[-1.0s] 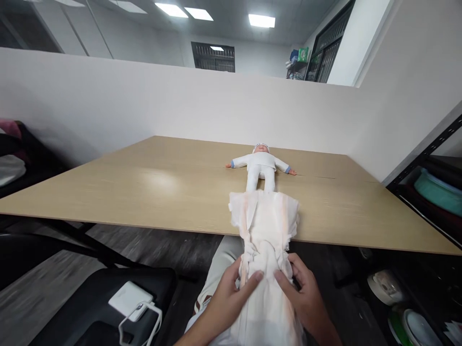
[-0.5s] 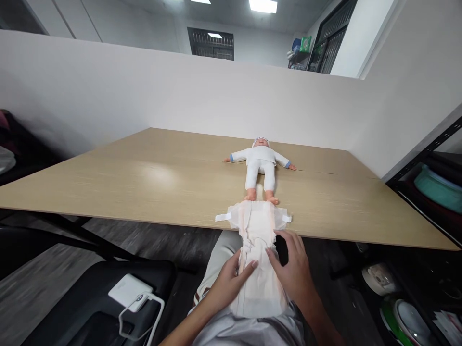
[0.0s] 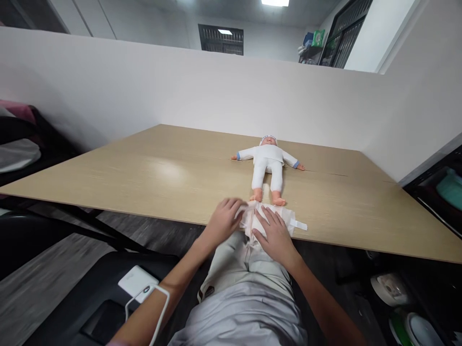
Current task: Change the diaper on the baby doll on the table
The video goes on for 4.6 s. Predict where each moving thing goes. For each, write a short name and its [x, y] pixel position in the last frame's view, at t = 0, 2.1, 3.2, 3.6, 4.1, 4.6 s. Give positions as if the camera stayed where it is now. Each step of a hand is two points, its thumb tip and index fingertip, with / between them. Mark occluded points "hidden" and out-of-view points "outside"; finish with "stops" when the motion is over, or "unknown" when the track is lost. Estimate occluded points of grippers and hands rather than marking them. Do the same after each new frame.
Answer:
baby doll in white outfit: [268, 161] [263, 147] [264, 158] [264, 158] [263, 157] [265, 171]
white diaper with orange trim: [266, 231] hidden [262, 181] [262, 181] [262, 181] [263, 177]
left hand: [243, 213]/[247, 208] [273, 170]/[281, 160] [238, 188]/[253, 181] [239, 184]/[253, 181] [244, 183]/[253, 183] [252, 180]/[254, 180]

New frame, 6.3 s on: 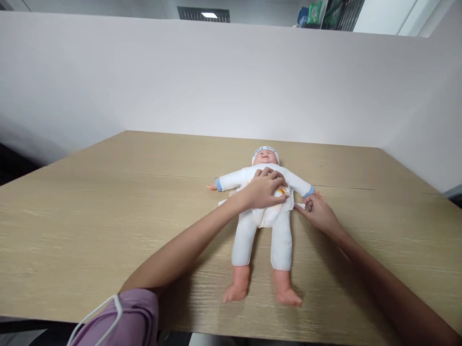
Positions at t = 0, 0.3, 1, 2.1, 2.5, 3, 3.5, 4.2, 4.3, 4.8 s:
baby doll in white outfit: [266, 205] [266, 205] [266, 205] [266, 205] [266, 205] [263, 198] [266, 194] stops
left hand: [289, 198]/[286, 188] [291, 206]/[286, 187] [279, 196]/[282, 177] [251, 182]/[241, 194] [252, 184]/[247, 188] [257, 232]/[254, 239] [264, 227]/[251, 230] [260, 224]/[253, 225] stops
right hand: [295, 205]/[304, 207] [300, 194]/[304, 204] [280, 209]/[275, 188] [250, 191]/[260, 191] [256, 184]/[262, 191] [267, 232]/[267, 234] [270, 231]/[272, 231] [270, 227]/[272, 226] [271, 226]/[272, 226] [270, 230]/[269, 225]

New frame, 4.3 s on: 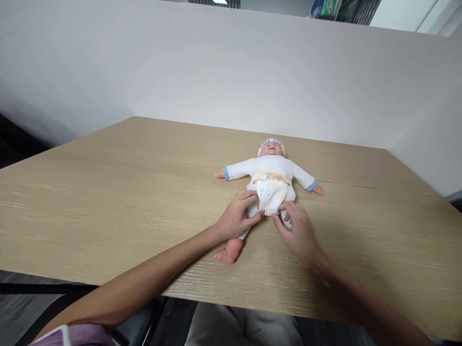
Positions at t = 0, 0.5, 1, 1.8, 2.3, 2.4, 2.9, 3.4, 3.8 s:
left hand: [264, 212]/[259, 212] [264, 212]/[257, 213] [265, 211]/[256, 206] [262, 201]/[260, 208] unknown
right hand: [276, 215]/[277, 215] [274, 218]/[273, 214] [275, 216]/[281, 211] [278, 209]/[281, 216] [279, 208]/[286, 219] [280, 208]/[286, 219] [287, 208]/[286, 212] [282, 201]/[278, 180] [296, 181]/[300, 168]

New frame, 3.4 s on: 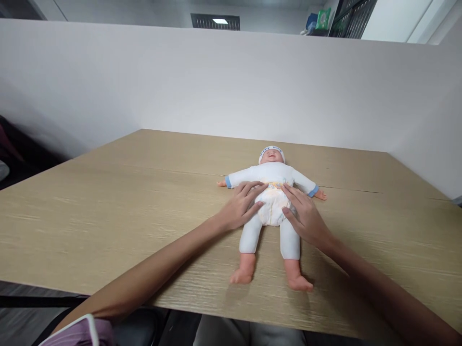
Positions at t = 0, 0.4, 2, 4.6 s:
baby doll in white outfit: [271, 195] [273, 194] outside outside
white diaper with orange trim: [272, 203] [273, 202] outside hidden
left hand: [263, 203]/[271, 186] [251, 181]/[245, 169] outside outside
right hand: [284, 208]/[280, 187] [298, 187]/[302, 174] outside/[275, 343] unknown

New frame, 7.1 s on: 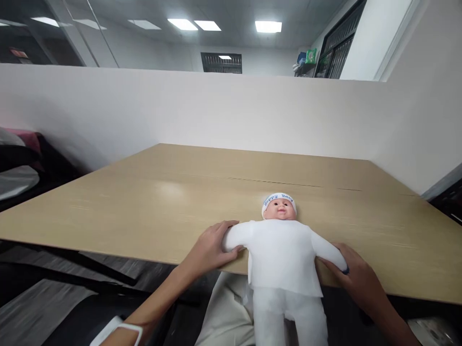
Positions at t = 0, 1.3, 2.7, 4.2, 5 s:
baby doll in white outfit: [284, 279] [274, 192] [275, 182] stops
white diaper with orange trim: hidden hidden [281, 326] [278, 321] [273, 278]
left hand: [238, 248]/[238, 227] [244, 177]/[240, 171] [259, 311]/[255, 323] [278, 325]/[264, 288] [271, 224]/[287, 226]
right hand: [326, 258]/[327, 252] [300, 183]/[304, 180] [297, 312]/[295, 309] [289, 292]/[288, 273] [271, 271]/[264, 243]

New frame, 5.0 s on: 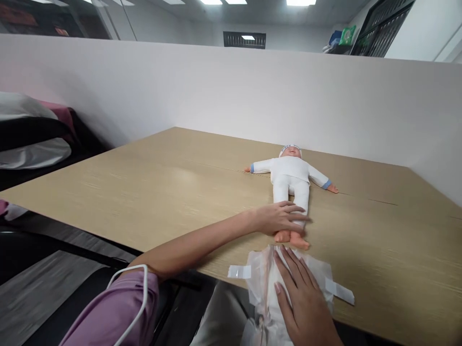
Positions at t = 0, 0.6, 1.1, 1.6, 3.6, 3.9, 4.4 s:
baby doll in white outfit: [290, 182] [287, 161] [287, 158] [290, 171] stops
white diaper with orange trim: [282, 298] [286, 256] [287, 234] [288, 205] [287, 185] [288, 193] [290, 199]
left hand: [283, 229]/[302, 235] [322, 179]/[332, 165] [316, 171]/[326, 157] [287, 213]/[296, 199] [286, 164]/[280, 176] [278, 168]/[277, 172] [309, 191]/[305, 182]
right hand: [279, 286]/[274, 255] [278, 226]/[273, 209] unknown

